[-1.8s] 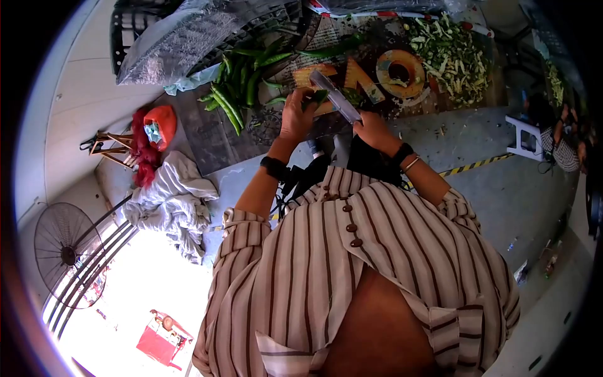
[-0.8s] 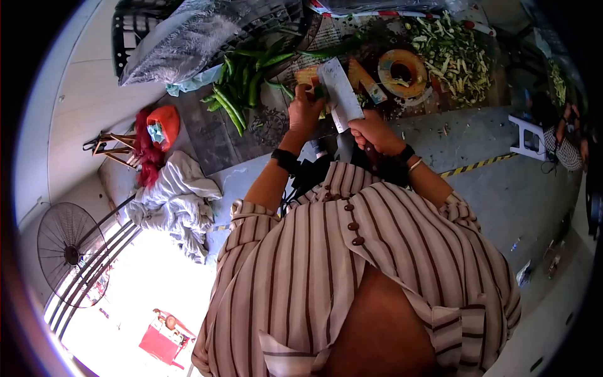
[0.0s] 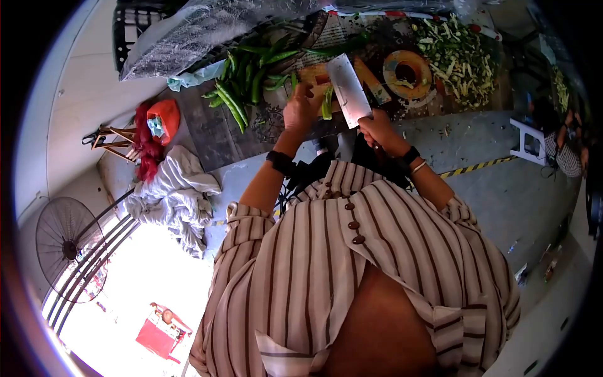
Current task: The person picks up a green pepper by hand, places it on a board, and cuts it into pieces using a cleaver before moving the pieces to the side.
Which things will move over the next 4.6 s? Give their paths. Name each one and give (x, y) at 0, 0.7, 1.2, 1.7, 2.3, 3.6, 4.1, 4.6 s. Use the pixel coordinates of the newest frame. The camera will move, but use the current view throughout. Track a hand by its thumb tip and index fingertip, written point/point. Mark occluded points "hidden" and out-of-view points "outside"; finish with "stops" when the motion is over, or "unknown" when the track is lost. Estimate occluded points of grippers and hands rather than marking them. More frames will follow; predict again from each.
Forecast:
steel cleaver: (350, 90) (362, 84) (360, 84) (361, 85) (341, 97) (350, 91) (341, 109) (328, 105)
split green pepper piece: (327, 104) (327, 104) (327, 104) (327, 104) (314, 73) (321, 71) stops
green pepper strips: (294, 81) (293, 88) (293, 88) (294, 86) (289, 95) (324, 118) hidden hidden
left hand: (318, 97)/(304, 85) (318, 101)/(318, 93) (323, 106)/(317, 97) (298, 96)/(288, 86) (292, 108)/(285, 97) (312, 122)/(321, 113) (328, 115)/(331, 109) (327, 117)/(333, 111)

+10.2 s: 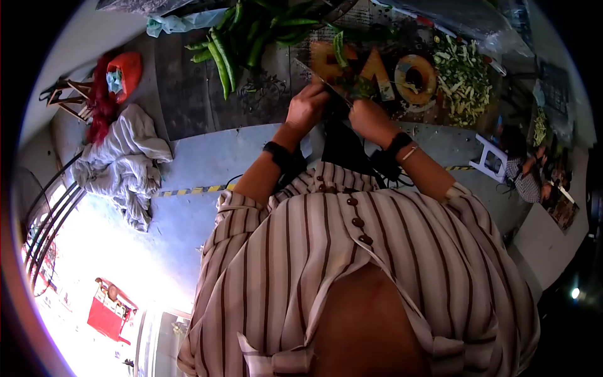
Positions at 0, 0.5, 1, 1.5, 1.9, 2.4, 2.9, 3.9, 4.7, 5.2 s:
steel cleaver: (326, 83) (333, 86) (321, 77) (335, 87) (311, 68) (334, 90) (315, 71) (313, 67) (311, 75) (328, 88)
right hand: (352, 113)/(356, 116) (360, 116)/(364, 118) (343, 109)/(347, 112) (362, 120)/(365, 121) (336, 103)/(341, 105) (361, 121)/(365, 124) (339, 104)/(345, 106) (339, 100)/(343, 101) (335, 106)/(341, 107) (352, 118)/(357, 119)

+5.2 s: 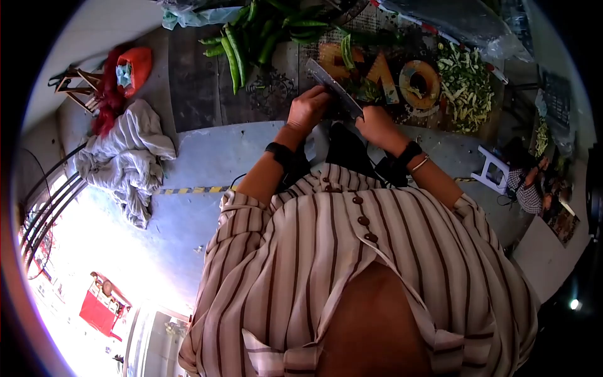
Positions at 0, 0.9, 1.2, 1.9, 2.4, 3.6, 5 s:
steel cleaver: (335, 89) (331, 83) (332, 85) (391, 57) (412, 90) (366, 87) (367, 89)
split green pepper piece: (348, 52) (348, 52) (348, 52) (348, 52) (349, 44) (309, 78) (329, 76)
left hand: (328, 102)/(330, 97) (327, 102)/(331, 96) (326, 103)/(330, 97) (341, 98)/(346, 94) (345, 66)/(361, 56) (303, 71)/(306, 61) (328, 93)/(331, 88)
right hand: (357, 118)/(362, 120) (354, 114)/(358, 116) (352, 116)/(355, 116) (393, 101)/(397, 110) (408, 124)/(409, 131) (372, 121)/(375, 127) (371, 122)/(372, 128)

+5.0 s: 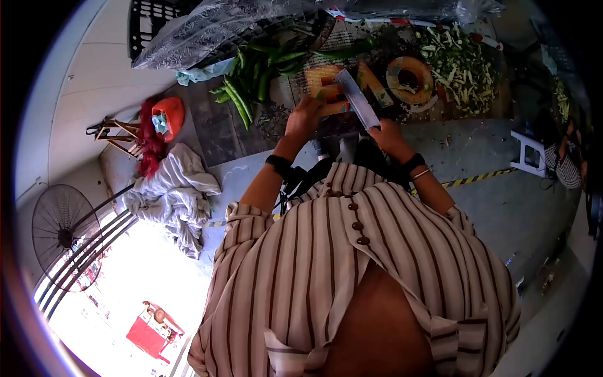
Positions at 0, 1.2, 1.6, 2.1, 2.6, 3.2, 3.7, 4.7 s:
steel cleaver: (358, 99) (336, 88) (322, 84) (319, 83) (315, 73) (312, 81) (319, 85) (321, 93)
right hand: (370, 129)/(373, 134) (352, 116)/(357, 115) (342, 113)/(345, 110) (342, 112)/(344, 109) (336, 99)/(341, 98) (334, 108)/(340, 109) (341, 112)/(347, 112) (343, 120)/(348, 120)

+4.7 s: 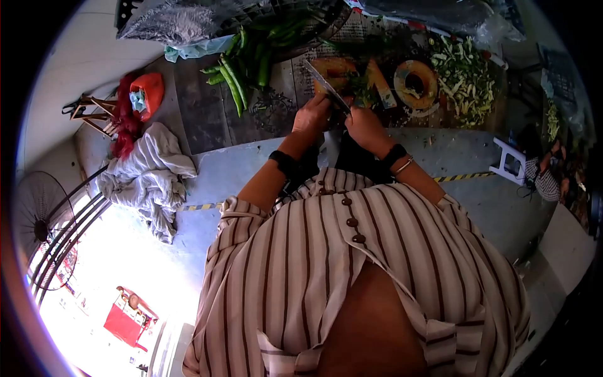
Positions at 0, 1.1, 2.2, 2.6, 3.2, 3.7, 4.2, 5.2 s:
steel cleaver: (327, 86) (323, 86) (311, 73) (332, 91) (309, 77) (327, 94) (310, 82) (305, 79)
right hand: (347, 117)/(351, 117) (340, 118)/(345, 120) (330, 104)/(334, 104) (352, 121)/(355, 121) (331, 106)/(336, 108) (349, 123)/(352, 121) (334, 112)/(335, 109) (328, 107)/(332, 109)

